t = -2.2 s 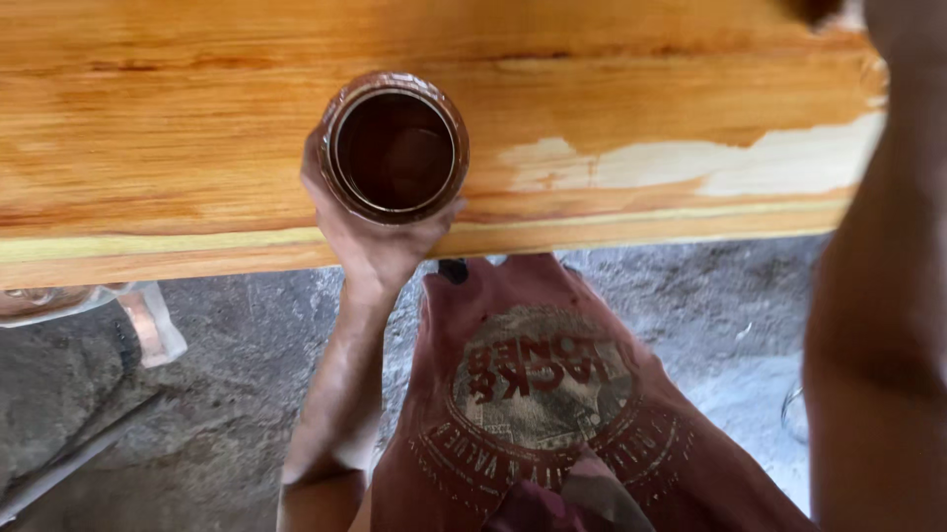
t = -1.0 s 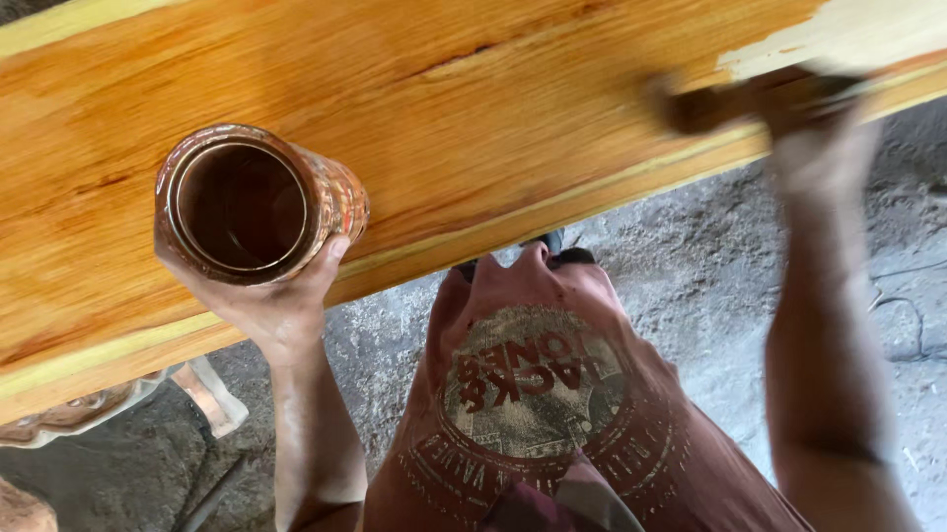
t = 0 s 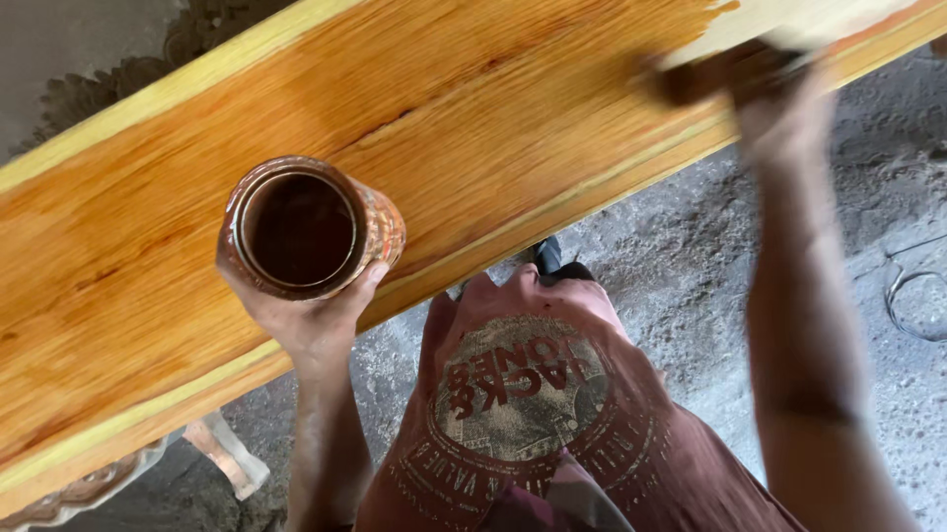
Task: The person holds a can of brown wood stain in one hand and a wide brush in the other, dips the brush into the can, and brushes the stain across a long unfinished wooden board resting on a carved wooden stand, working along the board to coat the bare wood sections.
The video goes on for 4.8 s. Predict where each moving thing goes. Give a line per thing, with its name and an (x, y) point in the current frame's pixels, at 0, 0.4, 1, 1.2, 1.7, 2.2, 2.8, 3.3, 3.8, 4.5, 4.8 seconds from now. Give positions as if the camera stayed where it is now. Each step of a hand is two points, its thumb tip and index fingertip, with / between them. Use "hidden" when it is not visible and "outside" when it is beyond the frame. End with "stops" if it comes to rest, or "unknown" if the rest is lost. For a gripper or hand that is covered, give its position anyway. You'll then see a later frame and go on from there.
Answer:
open can of brown wood stain: (309, 228) (331, 214) (335, 199) (349, 199) (395, 176) (453, 157) (538, 48) (512, 116) (495, 117) (478, 158) (485, 153)
wide paintbrush with yellow handle: (728, 72) (532, 196) (728, 100) (741, 35) (636, 84) (486, 130) outside (637, 7) outside outside outside
left hand: (384, 261)/(250, 223) (398, 255)/(275, 207) (401, 245)/(280, 187) (411, 249)/(295, 191) (461, 220)/(340, 154) (504, 191)/(395, 126) (603, 90)/(482, 44) (590, 145)/(465, 123) (572, 145)/(445, 122) (556, 170)/(428, 165) (566, 168)/(431, 164)
right hand: (766, 57)/(733, 57) (570, 185)/(563, 176) (709, 102)/(703, 109) (760, 29)/(740, 42) (601, 100)/(608, 85) (456, 146)/(462, 133) outside (662, 2)/outside outside outside outside

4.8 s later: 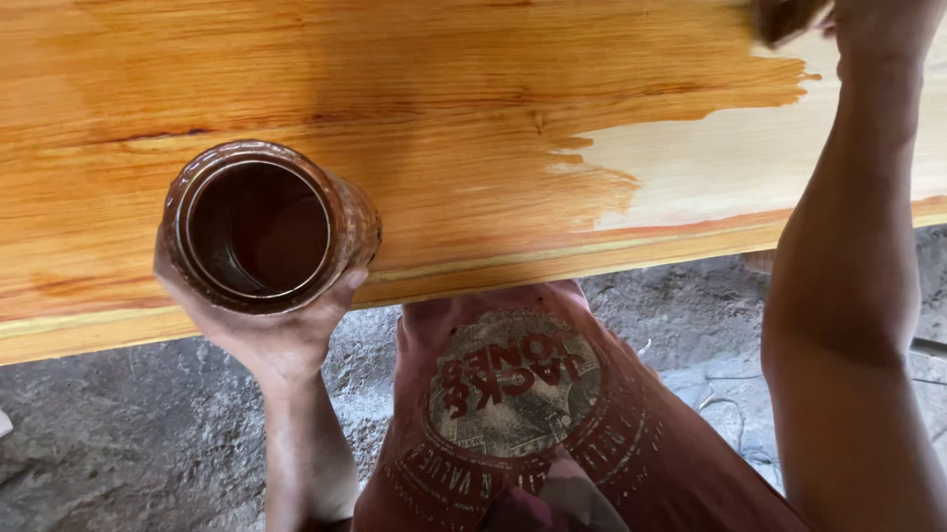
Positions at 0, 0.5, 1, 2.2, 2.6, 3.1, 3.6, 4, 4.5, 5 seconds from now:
open can of brown wood stain: (266, 226) (322, 204) (369, 192) (301, 194) (302, 187) (303, 186) (360, 162) (345, 171) (279, 216) (236, 220)
wide paintbrush with yellow handle: (796, 15) outside outside (644, 161) (785, 164) (649, 218) (579, 267) (585, 265) (528, 228) (431, 214)
left hand: (361, 270)/(190, 217) (404, 253)/(247, 194) (449, 246)/(299, 180) (392, 240)/(225, 185) (398, 240)/(226, 180) (390, 237)/(222, 169) (428, 226)/(285, 141) (418, 233)/(282, 157) (363, 260)/(201, 199) (333, 265)/(156, 219)
right hand: outside outside outside (645, 142)/(634, 153) (725, 154)/(717, 167) (651, 235)/(646, 225) (583, 278)/(584, 276) (620, 269)/(628, 285) (562, 229)/(564, 220) (452, 223)/(453, 235)

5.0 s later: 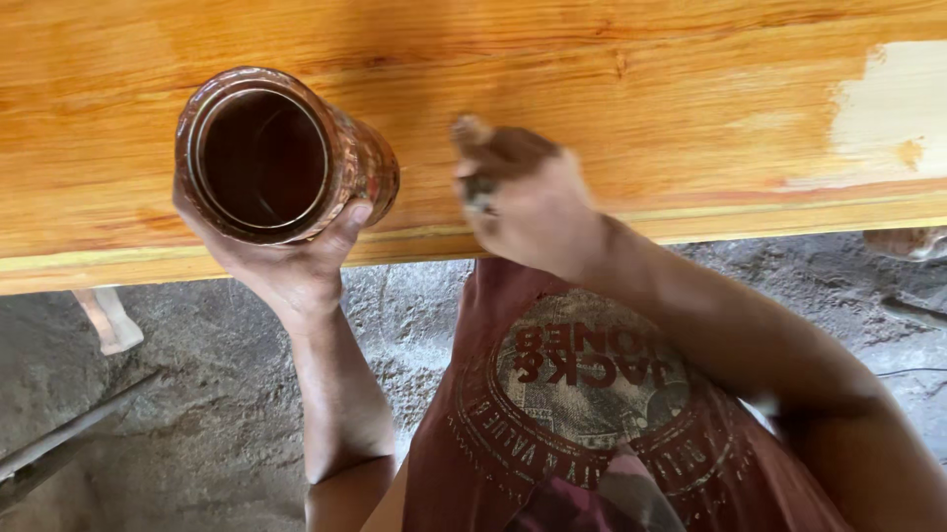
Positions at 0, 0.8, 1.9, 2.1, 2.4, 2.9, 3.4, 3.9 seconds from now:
open can of brown wood stain: (275, 157) (566, 72) (821, 43) (798, 64) (714, 105) (674, 76) (709, 118) (763, 119)
wide paintbrush with yellow handle: (473, 160) outside outside outside (912, 22) outside outside outside
left hand: (366, 206)/(207, 153) (605, 147)/(503, 22) (819, 146)/outside (802, 162)/(779, 7) (754, 187)/(669, 68) (723, 156)/(618, 48) (766, 179)/(660, 92) (813, 180)/(715, 88)
right hand: (495, 170)/(496, 183) (924, 70)/outside outside outside (915, 21)/(924, 26) outside outside outside

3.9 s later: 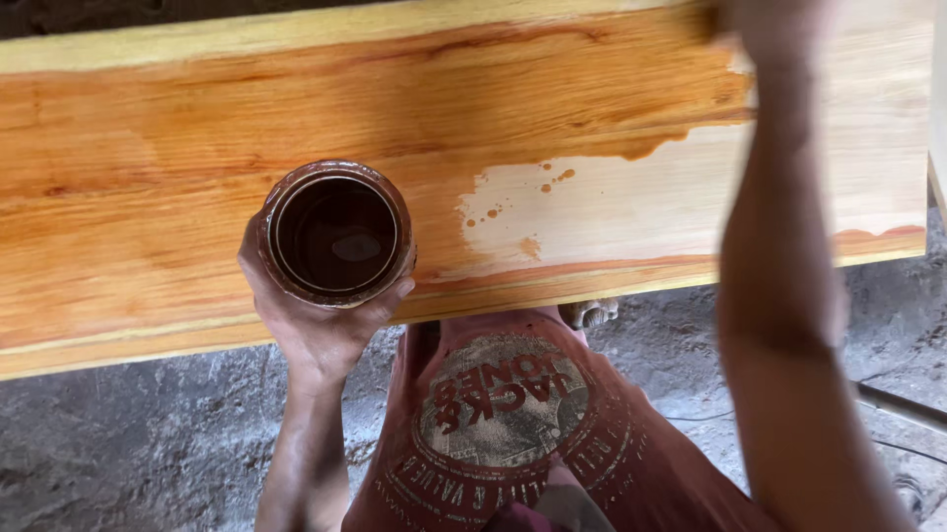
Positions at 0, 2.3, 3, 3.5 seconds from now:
open can of brown wood stain: (337, 233) (475, 202) (352, 209) (372, 190)
wide paintbrush with yellow handle: (725, 18) hidden (791, 87) (536, 182)
left hand: (407, 277)/(281, 214) (524, 258)/(437, 161) (418, 262)/(303, 191) (424, 241)/(305, 158)

